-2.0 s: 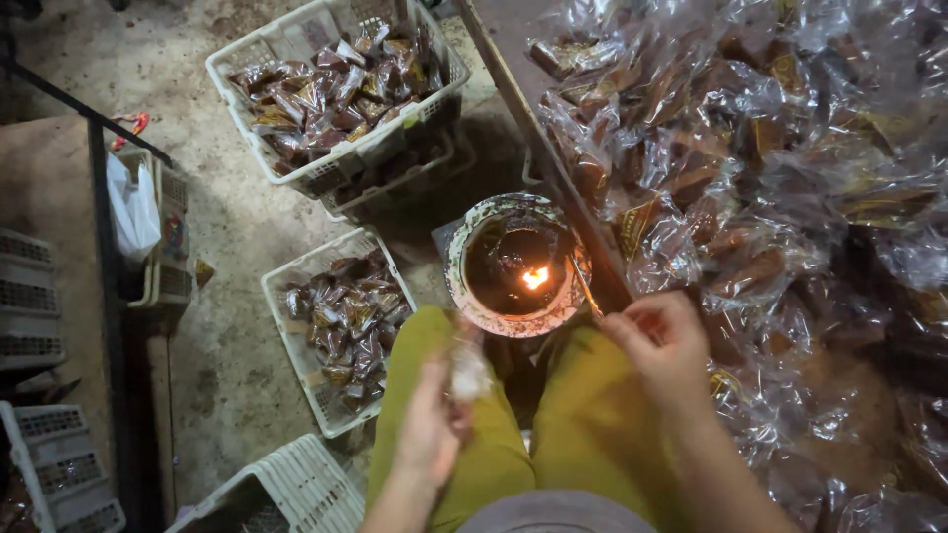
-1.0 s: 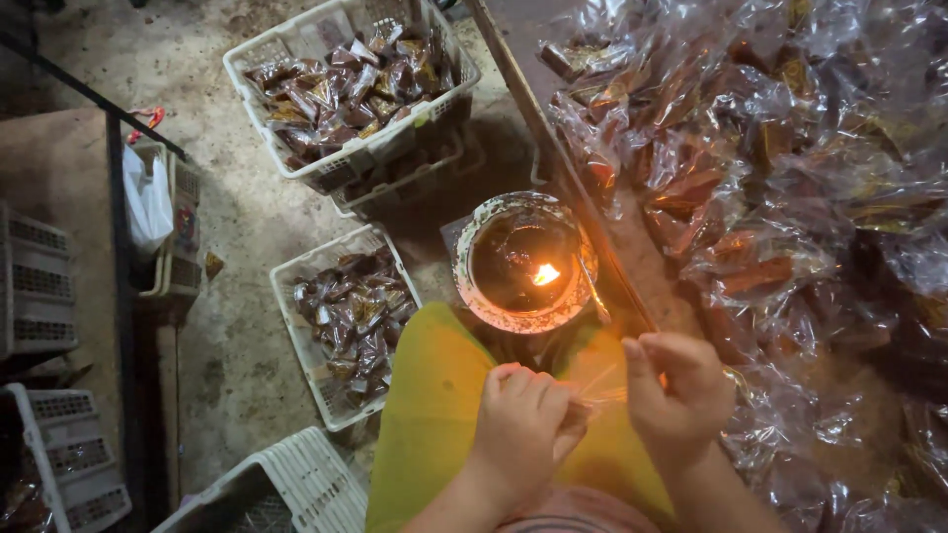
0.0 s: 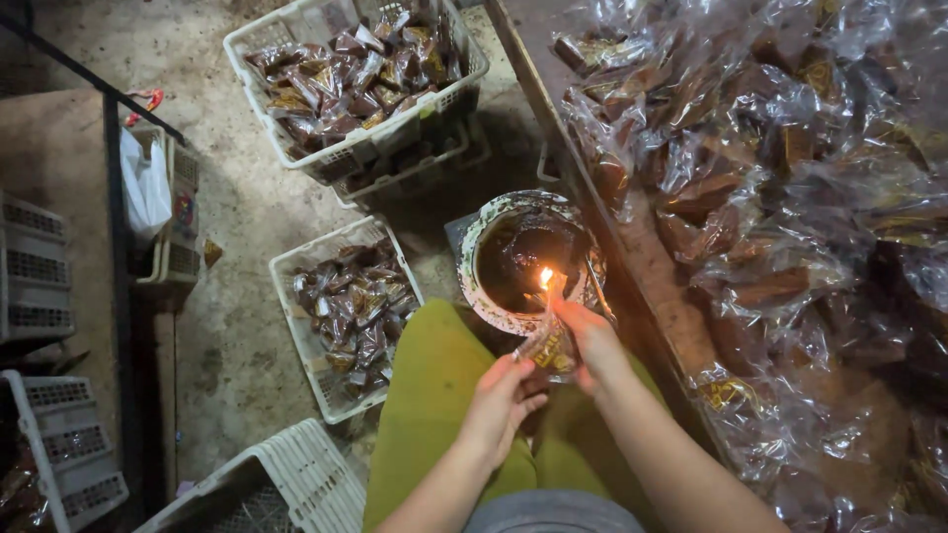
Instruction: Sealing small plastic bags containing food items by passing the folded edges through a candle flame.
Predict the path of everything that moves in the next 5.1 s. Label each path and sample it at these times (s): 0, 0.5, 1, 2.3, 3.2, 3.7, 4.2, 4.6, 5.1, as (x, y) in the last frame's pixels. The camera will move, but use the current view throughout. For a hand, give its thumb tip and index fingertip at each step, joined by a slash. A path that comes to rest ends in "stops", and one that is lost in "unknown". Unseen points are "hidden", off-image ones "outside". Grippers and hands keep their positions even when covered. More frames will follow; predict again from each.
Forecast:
clear plastic packet of brown food: (550, 343) (539, 361) (367, 340) hidden hidden hidden hidden hidden hidden
clear plastic packet of brown food: hidden hidden (741, 297) (615, 401) (531, 427) (530, 426) (543, 335) (553, 306) (533, 376)
left hand: (526, 368)/(535, 358) (528, 359)/(537, 332) (381, 352)/(368, 329) (594, 456)/(601, 393) (497, 395)/(488, 409) (533, 410)/(538, 395) (534, 398)/(531, 402) (575, 440)/(576, 448) (516, 379)/(521, 350)
right hand: (562, 303)/(549, 310) (556, 347)/(555, 371) (734, 321)/(728, 293) (594, 492)/(569, 444) (586, 443)/(570, 450) (550, 471)/(551, 461) (552, 343)/(547, 350) (559, 308)/(559, 319) (561, 389)/(563, 399)

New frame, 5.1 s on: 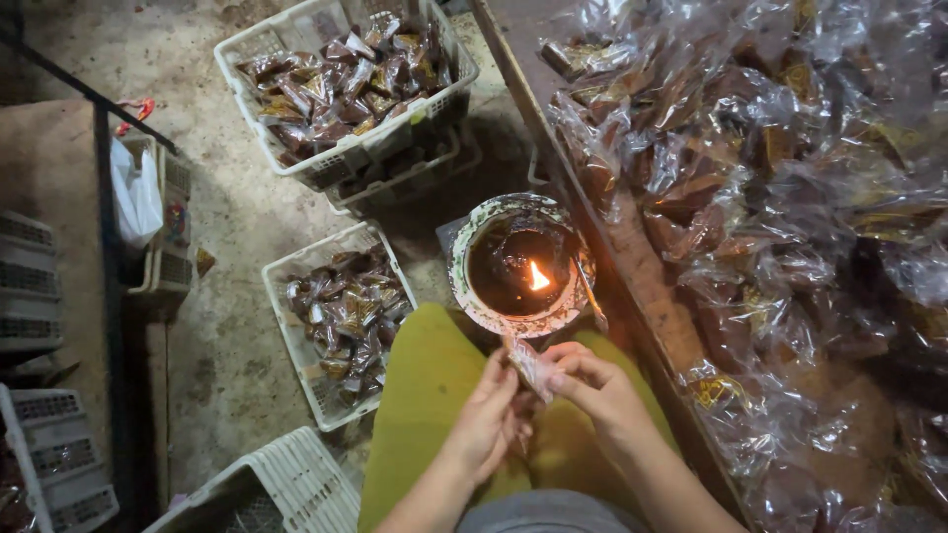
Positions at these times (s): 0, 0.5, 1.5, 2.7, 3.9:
clear plastic packet of brown food: hidden hidden (560, 444) (547, 411) (561, 337)
left hand: (512, 373)/(517, 345) (409, 365)/(387, 331) (558, 417)/(554, 429) (521, 421)/(526, 374) (536, 405)/(544, 407)
right hand: (556, 382)/(558, 392) (661, 336)/(683, 333) outside/(566, 450) (595, 410)/(597, 415) (557, 309)/(565, 347)

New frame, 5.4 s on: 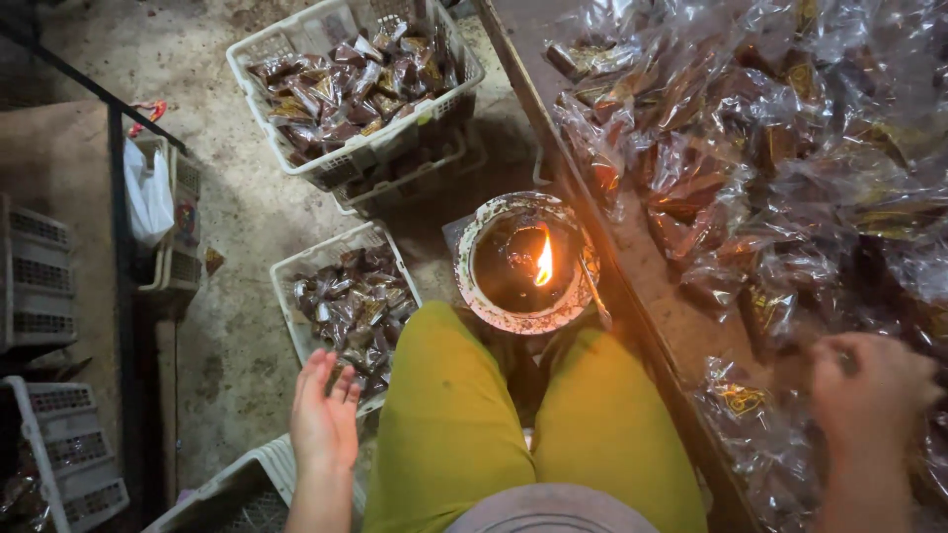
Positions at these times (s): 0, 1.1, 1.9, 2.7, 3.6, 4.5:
clear plastic packet of brown food: hidden (557, 421) (538, 407) (549, 355) (417, 361) hidden
clear plastic packet of brown food: (739, 397) (739, 397) (739, 397) (739, 397) hidden (572, 397)
left hand: (319, 369)/(320, 351) (534, 390)/(526, 394) (537, 395)/(548, 397) (553, 420)/(512, 353) (443, 388)/(398, 337) (600, 441)/(598, 377)
right hand: (822, 354)/(832, 349) (610, 412)/(584, 419) (556, 413)/(537, 393) (546, 349)/(543, 344) (665, 372)/(654, 368) (628, 457)/(618, 403)

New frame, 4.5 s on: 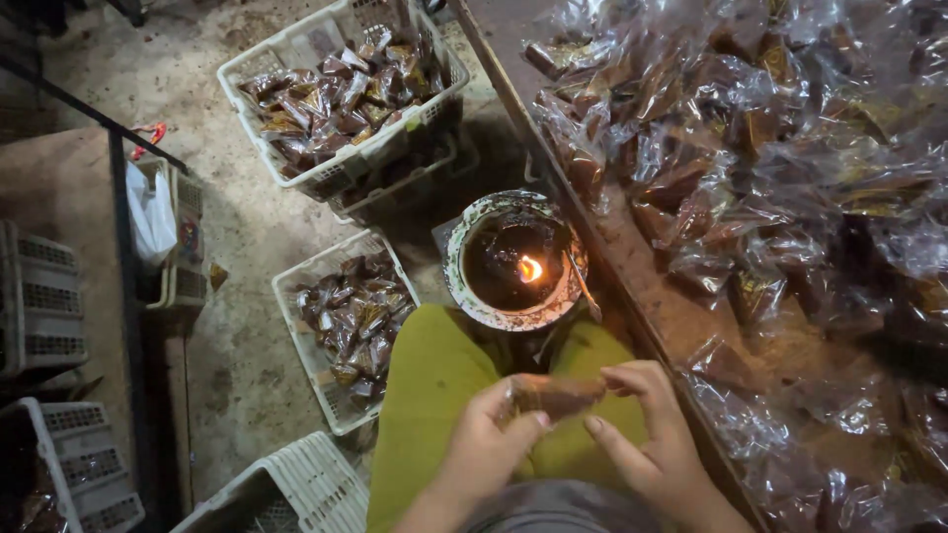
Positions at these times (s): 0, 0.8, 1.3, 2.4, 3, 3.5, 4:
clear plastic packet of brown food: (555, 395) (550, 417) (528, 420) (520, 426) (524, 364) (548, 321) (515, 366)
left hand: (579, 439)/(578, 374) (565, 472)/(575, 399) (487, 388)/(478, 379) (554, 454)/(549, 384) (503, 396)/(507, 394) (536, 412)/(532, 385) (501, 394)/(506, 331)
right hand: (616, 453)/(603, 400) (563, 457)/(544, 440) (590, 414)/(578, 375) (527, 435)/(522, 430) (536, 365)/(531, 360) (542, 305)/(549, 307) (537, 384)/(542, 386)

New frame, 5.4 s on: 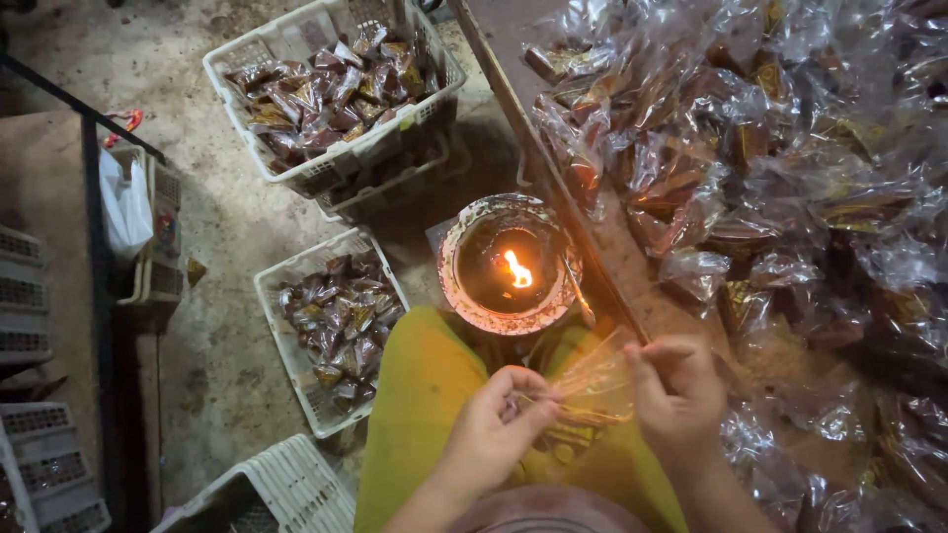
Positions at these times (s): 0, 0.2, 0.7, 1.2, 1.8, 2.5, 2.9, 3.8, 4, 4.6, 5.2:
clear plastic packet of brown food: (581, 397) (555, 419) (546, 409) (540, 412) (533, 348) (540, 353) (535, 370) hidden hidden hidden hidden
clear plastic packet of brown food: (693, 275) (693, 275) (693, 275) (693, 275) (693, 275) (693, 275) (693, 275) (592, 340) (576, 405) (535, 437) (529, 402)
left hand: (551, 413)/(549, 393) (510, 391)/(517, 412) (515, 380)/(518, 365) (532, 400)/(537, 392) (477, 348)/(450, 385) (552, 403)/(552, 368) (515, 390)/(529, 353) (534, 406)/(529, 366) (550, 426)/(547, 392) (500, 431)/(507, 423) (535, 413)/(536, 403)
right hand: (630, 359)/(646, 359) (662, 347)/(673, 354) (600, 393)/(575, 411) (534, 465)/(558, 377) (538, 352)/(542, 357) (549, 347)/(544, 354) (549, 372)/(560, 391) (619, 354)/(609, 343) (590, 410)/(599, 349) (569, 435)/(571, 426) (547, 427)/(539, 361)

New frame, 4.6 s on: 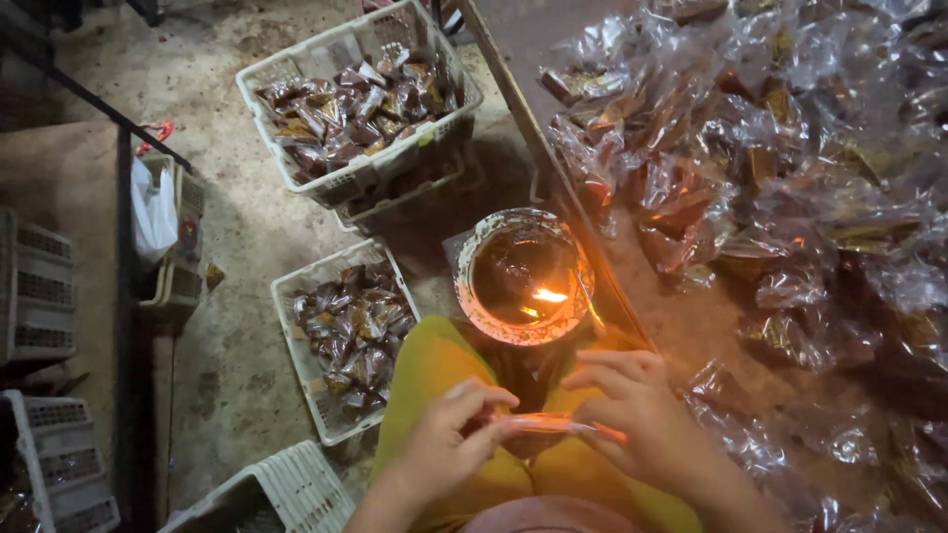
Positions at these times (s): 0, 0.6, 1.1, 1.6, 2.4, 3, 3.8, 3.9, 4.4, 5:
clear plastic packet of brown food: (545, 429) (539, 396) (522, 377) (549, 336) (383, 321) hidden hidden hidden hidden hidden
clear plastic packet of brown food: (674, 216) (674, 216) (674, 216) (674, 216) (674, 216) (592, 395) (571, 431) (571, 431) (574, 391) (555, 373)
left hand: (508, 428)/(515, 420) (542, 413)/(544, 402) (504, 368)/(518, 370) (538, 370)/(534, 341) (404, 376)/(371, 355) (589, 402)/(601, 383) (561, 413)/(556, 364) (554, 397)/(558, 407) (531, 377)/(540, 382) (548, 391)/(546, 373)
right hand: (576, 434)/(579, 426) (554, 426)/(548, 360) (550, 375)/(543, 384) (574, 320)/(562, 319) (707, 269)/(682, 222) (606, 389)/(588, 371) (593, 392)/(600, 411) (600, 375)/(604, 351) (615, 381)/(594, 389) (565, 390)/(565, 344)

